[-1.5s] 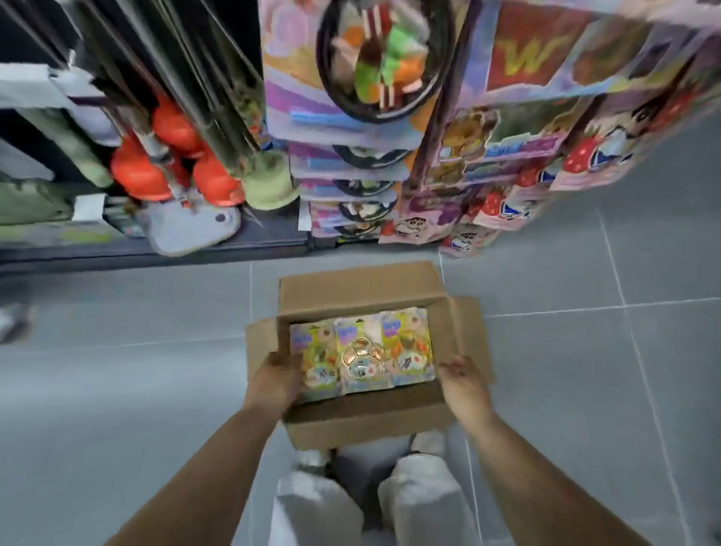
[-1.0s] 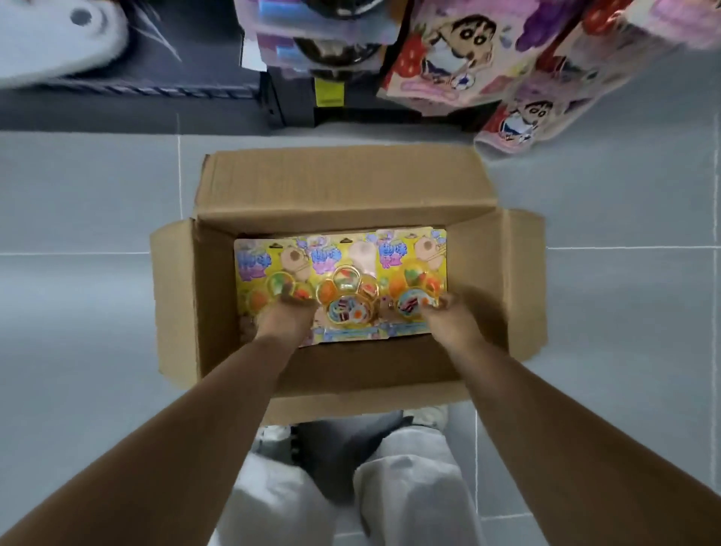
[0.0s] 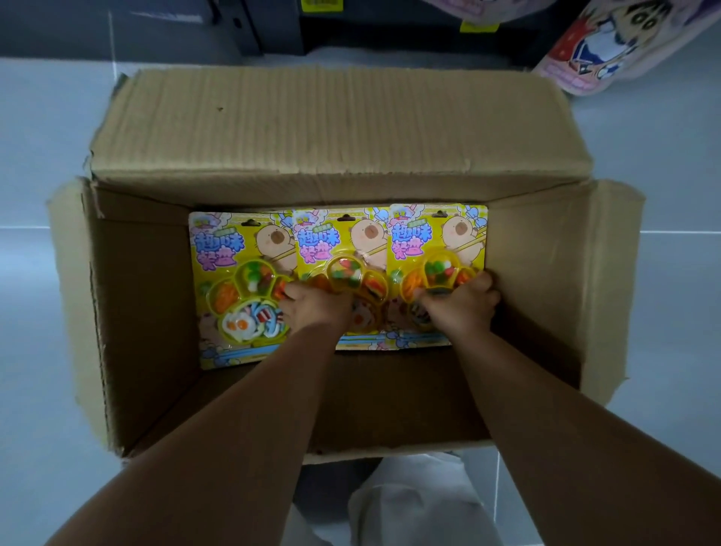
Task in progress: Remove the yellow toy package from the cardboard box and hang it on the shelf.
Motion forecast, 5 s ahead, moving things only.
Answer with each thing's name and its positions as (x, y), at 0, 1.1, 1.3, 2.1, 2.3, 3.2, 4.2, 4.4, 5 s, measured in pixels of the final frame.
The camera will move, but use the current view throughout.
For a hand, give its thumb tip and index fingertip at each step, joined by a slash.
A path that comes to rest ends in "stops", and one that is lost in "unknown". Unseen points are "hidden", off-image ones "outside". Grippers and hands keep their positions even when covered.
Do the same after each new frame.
yellow toy package: (439, 275) (424, 287) (455, 308) hidden hidden hidden hidden hidden hidden
yellow toy package: (342, 278) (332, 286) (295, 334) hidden hidden hidden hidden hidden hidden
left hand: (348, 289)/(292, 286) (332, 295)/(321, 288) (328, 319)/(295, 339) unknown
right hand: (415, 288)/(478, 273) (434, 294)/(456, 280) (485, 325)/(492, 312) unknown

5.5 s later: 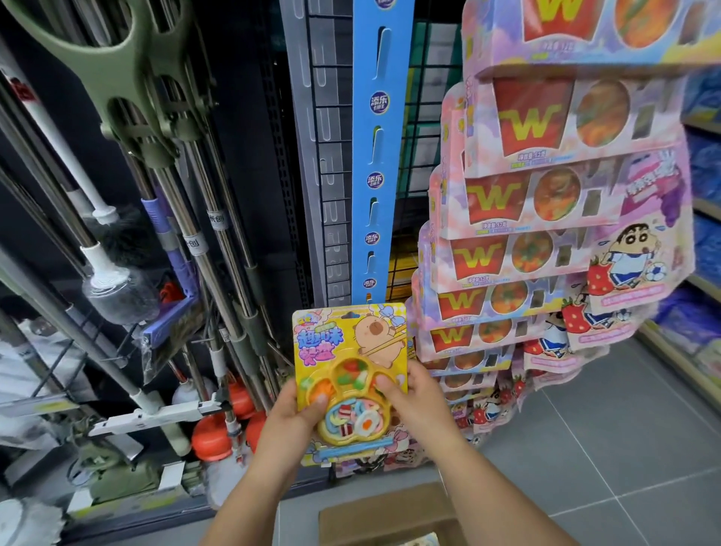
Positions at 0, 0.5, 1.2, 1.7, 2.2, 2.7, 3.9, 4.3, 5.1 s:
yellow toy package: (351, 383) (373, 365) (369, 373) (374, 403) stops
yellow toy package: outside outside outside outside outside outside outside outside (441, 532)
yellow toy package: outside outside outside outside outside outside outside (369, 541) outside
left hand: (327, 396)/(326, 379) (352, 367)/(345, 364) (353, 391)/(333, 383) (360, 466)/(366, 477) outside outside outside outside outside
right hand: (373, 377)/(377, 365) (398, 347)/(396, 343) (398, 375)/(409, 380) (419, 463)/(420, 463) outside outside outside outside outside/(468, 544)

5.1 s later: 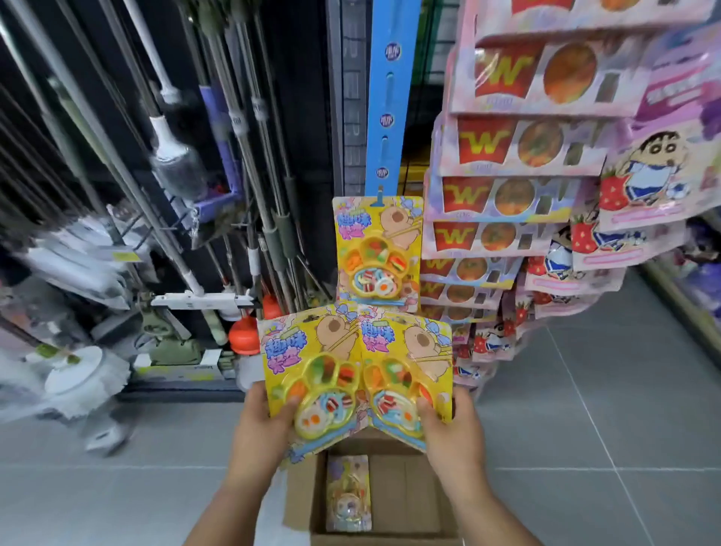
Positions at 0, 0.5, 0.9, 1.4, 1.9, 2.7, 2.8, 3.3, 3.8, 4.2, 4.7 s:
yellow toy package: (407, 375) (426, 270) (384, 211) (380, 198) (390, 217) (374, 250) stops
yellow toy package: (312, 381) (326, 266) (288, 202) (279, 180) (295, 182) (341, 157) (360, 142) (380, 144) (379, 173) stops
left hand: (301, 389)/(292, 387) (288, 294)/(280, 280) (275, 240)/(274, 231) (278, 217)/(277, 203) (288, 214)/(286, 200) (321, 178)/(318, 172) (333, 156)/(328, 151) (348, 148)/(347, 148) (344, 178)/(345, 172) (347, 228)/(344, 245) (343, 359)/(345, 365)
right hand: (420, 398)/(428, 389) (439, 274)/(443, 267) (413, 211)/(421, 210) (415, 197)/(423, 198) (418, 211)/(428, 216) (373, 191)/(392, 173) (394, 167)/(417, 154) (417, 155)/(422, 155) (412, 182)/(422, 184) (411, 243)/(421, 246) (418, 374)/(414, 374)

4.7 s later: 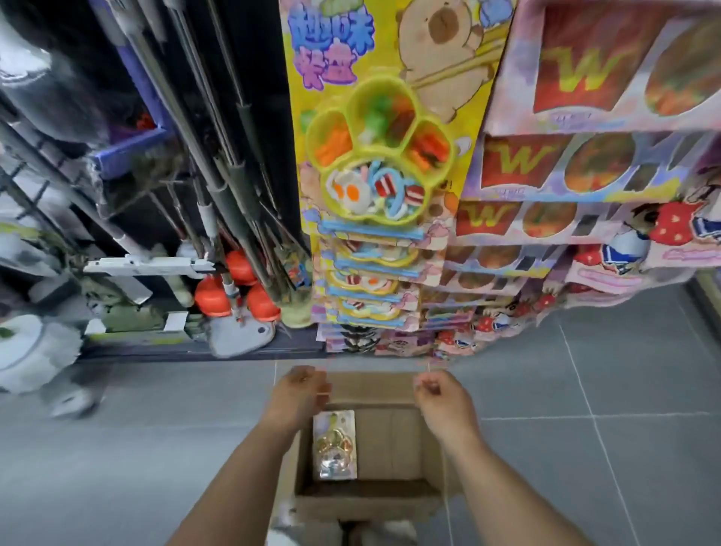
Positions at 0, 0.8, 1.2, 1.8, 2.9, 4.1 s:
yellow toy package: (335, 445) (335, 445) (333, 443) (339, 444) (325, 318) outside
left hand: (324, 369)/(326, 380) (320, 453)/(317, 454) (324, 448)/(321, 451) (333, 454)/(311, 450) (254, 340)/(244, 328) outside
right hand: (418, 385)/(412, 385) (350, 451)/(364, 446) (343, 450)/(359, 440) (350, 458)/(353, 450) (360, 372)/(372, 332) (451, 52)/(489, 11)

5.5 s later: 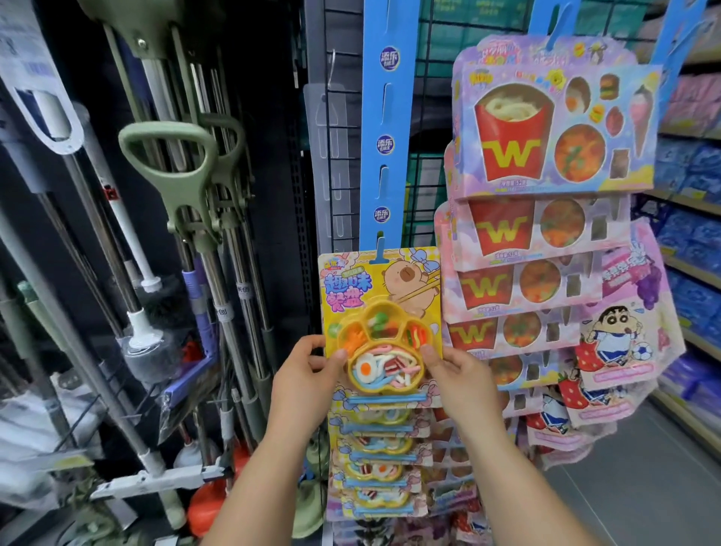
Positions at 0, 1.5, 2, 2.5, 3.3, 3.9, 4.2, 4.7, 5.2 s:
left hand: (342, 344)/(335, 338) (368, 388)/(325, 359) (368, 411)/(340, 381) (354, 435)/(336, 400) (346, 463)/(336, 438) (339, 475)/(330, 442) (339, 475)/(329, 439) (372, 458)/(374, 477) (464, 338)/(470, 365)
right hand: (424, 341)/(424, 346) (435, 399)/(429, 359) (438, 434)/(429, 396) (431, 444)/(412, 411) (422, 486)/(401, 446) (416, 492)/(407, 482) (413, 493)/(405, 481) (442, 463)/(431, 472) (524, 349)/(517, 356)

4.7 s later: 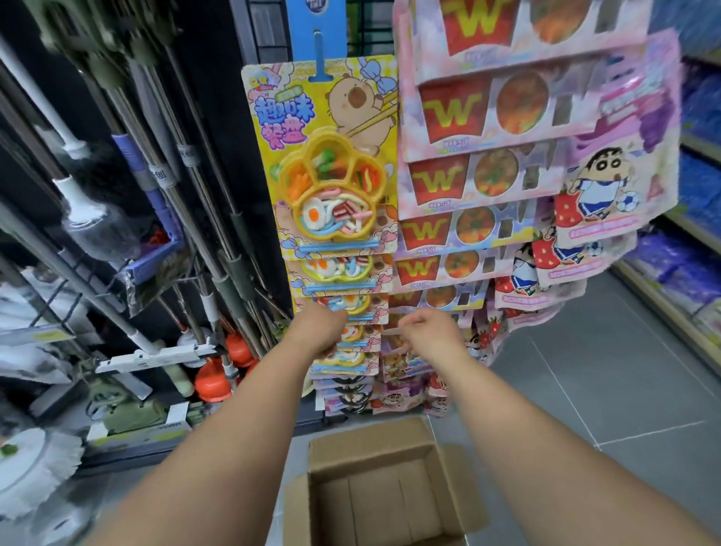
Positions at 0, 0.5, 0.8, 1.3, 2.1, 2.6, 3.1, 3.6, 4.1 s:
left hand: (336, 318)/(336, 332) (422, 169)/(425, 197) outside/(440, 9) outside outside (484, 44)/outside (484, 123)/(413, 86) (450, 181)/(395, 150) (440, 210)/(391, 194)
right hand: (405, 319)/(394, 327) (493, 185)/(484, 194) (544, 21)/(530, 35) outside outside outside (627, 72)/(587, 80) (603, 124)/(566, 126) (567, 182)/(537, 187)

